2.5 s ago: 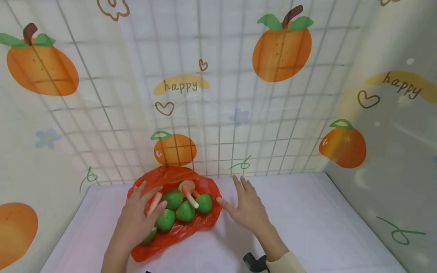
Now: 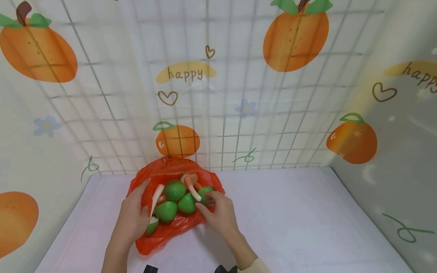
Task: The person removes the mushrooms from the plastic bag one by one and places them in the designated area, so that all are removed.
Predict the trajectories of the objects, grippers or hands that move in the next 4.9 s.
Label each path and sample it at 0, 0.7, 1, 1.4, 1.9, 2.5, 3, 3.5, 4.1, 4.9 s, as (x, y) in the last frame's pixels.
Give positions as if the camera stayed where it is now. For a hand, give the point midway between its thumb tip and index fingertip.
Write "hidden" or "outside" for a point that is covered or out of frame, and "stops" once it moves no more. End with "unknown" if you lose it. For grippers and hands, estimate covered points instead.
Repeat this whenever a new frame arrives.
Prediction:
green-capped toy mushroom: (190, 185) (191, 185) (194, 186) (196, 184) (198, 183) (199, 181) (199, 180) (199, 180) (198, 184) (207, 170)
right hand: (215, 196) (213, 192) (218, 189) (224, 186) (225, 185) (227, 183) (229, 180) (230, 179) (233, 179) (251, 171)

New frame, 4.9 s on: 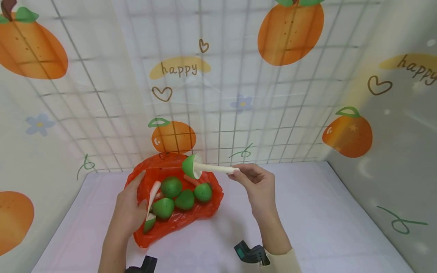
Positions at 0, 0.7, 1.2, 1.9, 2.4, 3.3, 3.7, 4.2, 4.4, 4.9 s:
green-capped toy mushroom: (203, 167) (228, 161) (230, 169) (234, 178) (235, 182) (236, 184) (236, 184) (231, 183) stops
right hand: (246, 167) (265, 166) (264, 173) (270, 182) (273, 186) (273, 190) (273, 189) (275, 184) (275, 179) (261, 171)

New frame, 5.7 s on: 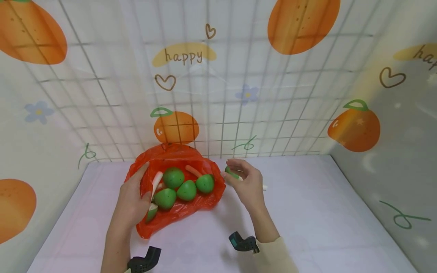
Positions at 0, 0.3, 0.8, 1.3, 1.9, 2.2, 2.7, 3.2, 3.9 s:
right hand: (238, 166) (230, 169) (223, 175) (223, 176) stops

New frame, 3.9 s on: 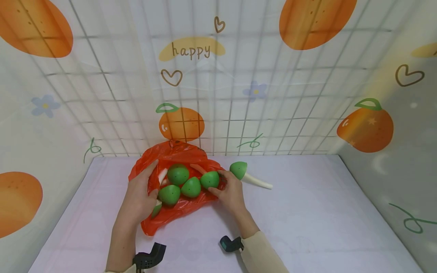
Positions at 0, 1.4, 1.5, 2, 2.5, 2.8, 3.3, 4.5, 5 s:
green-capped toy mushroom: (208, 178) (208, 174) (209, 174) (210, 173) (216, 170) (224, 168) (238, 164) (271, 165) (274, 173)
right hand: (228, 177) (229, 173) (229, 172) (231, 172) (239, 169) (247, 167) (263, 164) (293, 166) (295, 172)

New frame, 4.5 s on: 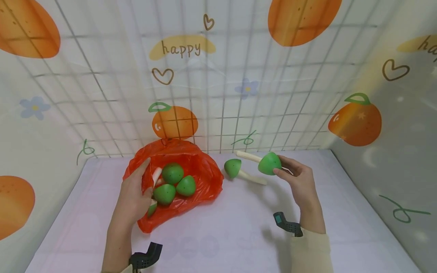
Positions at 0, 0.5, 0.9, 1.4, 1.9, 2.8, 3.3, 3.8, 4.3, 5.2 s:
green-capped toy mushroom: (264, 162) (267, 169) (267, 174) (268, 178) (269, 179) (267, 182) (264, 185) stops
right hand: (286, 162) (288, 168) (289, 172) (289, 175) (288, 176) (288, 173) (286, 171) (282, 167) (267, 163) (230, 169)

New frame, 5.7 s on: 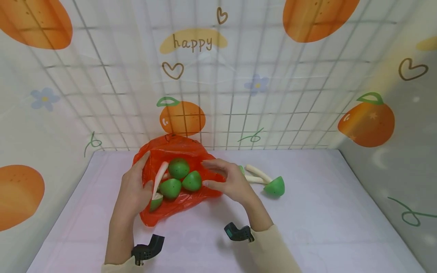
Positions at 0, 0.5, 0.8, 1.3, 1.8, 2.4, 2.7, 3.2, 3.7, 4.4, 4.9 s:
green-capped toy mushroom: (179, 168) (179, 168) (179, 168) (179, 168) (179, 168) (179, 168) (179, 168) (177, 167) (179, 166) (185, 168) (191, 172)
right hand: (217, 171) (210, 173) (210, 175) (211, 176) (209, 177) (203, 170) (198, 167) (193, 164) (197, 164) (205, 166) (210, 170)

